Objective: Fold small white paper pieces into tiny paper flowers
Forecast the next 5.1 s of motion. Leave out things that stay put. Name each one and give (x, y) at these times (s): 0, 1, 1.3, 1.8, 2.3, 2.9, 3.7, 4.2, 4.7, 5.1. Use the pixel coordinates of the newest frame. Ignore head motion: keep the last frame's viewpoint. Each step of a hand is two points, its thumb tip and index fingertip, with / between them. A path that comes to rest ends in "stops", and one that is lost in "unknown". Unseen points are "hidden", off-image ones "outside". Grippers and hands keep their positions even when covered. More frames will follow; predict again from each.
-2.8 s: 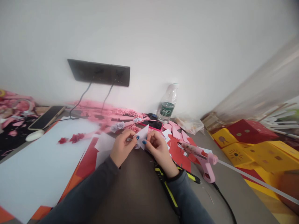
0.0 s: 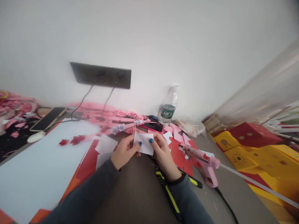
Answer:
small white paper square: (144, 143) (145, 142) (144, 145) (141, 152) (141, 153) (140, 154) (142, 155) (147, 149) (148, 142) (142, 140)
left hand: (145, 144)/(144, 142) (137, 141)/(145, 138) (143, 141)/(144, 146) (142, 142)/(141, 147) (142, 143)/(141, 147) (141, 143)/(138, 149) (143, 141)/(139, 150) (144, 142)/(143, 144) (141, 143)/(144, 145) (139, 137)/(137, 139)
right hand: (150, 137)/(150, 140) (151, 137)/(152, 132) (146, 141)/(147, 136) (141, 146)/(148, 151) (142, 144)/(147, 153) (143, 143)/(148, 154) (145, 142)/(150, 153) (151, 138)/(153, 148) (153, 136)/(152, 146) (148, 139)/(150, 143)

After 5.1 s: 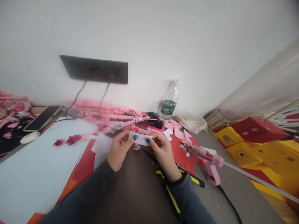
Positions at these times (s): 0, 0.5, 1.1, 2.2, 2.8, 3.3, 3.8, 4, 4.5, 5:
small white paper square: (141, 139) (142, 139) (143, 139) (141, 149) (140, 145) (139, 143) (138, 141) (139, 142) (140, 145) (137, 141)
left hand: (137, 135)/(136, 137) (135, 134)/(137, 136) (135, 135)/(138, 137) (140, 143)/(137, 149) (139, 140)/(136, 148) (139, 137)/(135, 146) (136, 136)/(133, 144) (136, 138)/(134, 146) (139, 139)/(135, 147) (132, 136)/(131, 145)
right hand: (147, 137)/(149, 142) (149, 135)/(150, 142) (148, 135)/(151, 141) (145, 138)/(146, 145) (138, 144)/(139, 151) (136, 146)/(136, 152) (135, 154)/(136, 156) (134, 151)/(137, 157) (146, 135)/(148, 148) (132, 156)/(138, 161)

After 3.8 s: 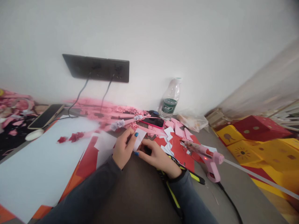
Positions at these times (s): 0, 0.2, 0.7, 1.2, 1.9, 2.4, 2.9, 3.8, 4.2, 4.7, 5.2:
small white paper square: (139, 139) (141, 139) (141, 142) (138, 138) (142, 135) (140, 134) (140, 134) (145, 140) (145, 144) (142, 142) (142, 142)
left hand: (137, 133)/(134, 141) (138, 135)/(135, 143) (140, 137)/(137, 144) (134, 134)/(132, 142) (141, 136)/(139, 140) (143, 138)/(138, 142) (142, 135)/(139, 139) (139, 136)/(143, 137) (145, 140)/(144, 138) (142, 137)/(142, 139) (142, 136)/(141, 139)
right hand: (136, 151)/(137, 153) (136, 148)/(138, 154) (148, 133)/(149, 146) (133, 153)/(139, 158) (147, 135)/(148, 136) (138, 145)/(140, 136) (140, 143)/(141, 136) (151, 134)/(150, 135) (148, 137)/(148, 138) (145, 136)/(148, 142) (146, 136)/(147, 141)

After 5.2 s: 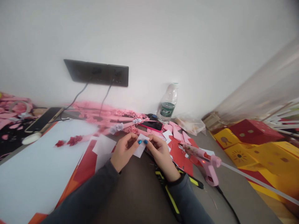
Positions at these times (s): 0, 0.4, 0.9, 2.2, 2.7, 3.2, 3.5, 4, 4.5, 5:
small white paper square: (141, 146) (141, 147) (141, 147) (138, 153) (143, 148) (143, 148) (143, 148) (146, 146) stops
left hand: (141, 140)/(140, 143) (142, 140)/(139, 144) (142, 141)/(141, 144) (140, 140)/(135, 150) (148, 148)/(144, 151) (148, 149)/(147, 151) (148, 148)/(147, 151) (152, 155)/(148, 159) (147, 144)/(145, 154) (149, 147)/(146, 160)

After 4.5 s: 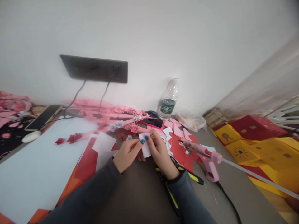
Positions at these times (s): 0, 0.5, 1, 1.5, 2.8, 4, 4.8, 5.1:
small white paper square: (146, 144) (146, 145) (151, 140) (143, 149) (138, 136) (144, 140) (141, 141) (141, 139)
left hand: (147, 141)/(145, 151) (149, 145)/(146, 157) (149, 148)/(145, 159) (132, 133)/(132, 140) (139, 134)/(137, 137) (137, 137)/(140, 136) stops
right hand: (146, 136)/(147, 141) (146, 135)/(147, 142) (153, 131)/(154, 137) (143, 139)/(145, 144) (139, 141)/(148, 146) (151, 133)/(149, 133) (144, 136)/(147, 137) (145, 136)/(147, 136)

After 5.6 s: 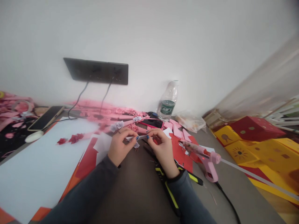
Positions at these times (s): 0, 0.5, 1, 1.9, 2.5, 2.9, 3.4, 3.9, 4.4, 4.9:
small white paper square: (142, 138) (141, 140) (150, 133) (145, 137) (144, 135) (144, 140) (142, 141) (142, 138) (141, 139) (153, 133)
left hand: (135, 136)/(137, 138) (135, 137)/(138, 137) (127, 131)/(127, 133) (142, 141)/(141, 135) (138, 137)/(137, 135) (134, 135)/(138, 137) (138, 139)/(141, 140) (135, 135)/(136, 138) (136, 136)/(138, 137) (127, 130)/(125, 132)
right hand: (148, 137)/(148, 137) (146, 136)/(145, 138) (159, 130)/(158, 133) (149, 136)/(144, 133) (148, 134)/(147, 135) (152, 136)/(147, 137) (145, 139)/(144, 140) (153, 134)/(153, 134) (148, 134)/(148, 136) (161, 129)/(161, 132)

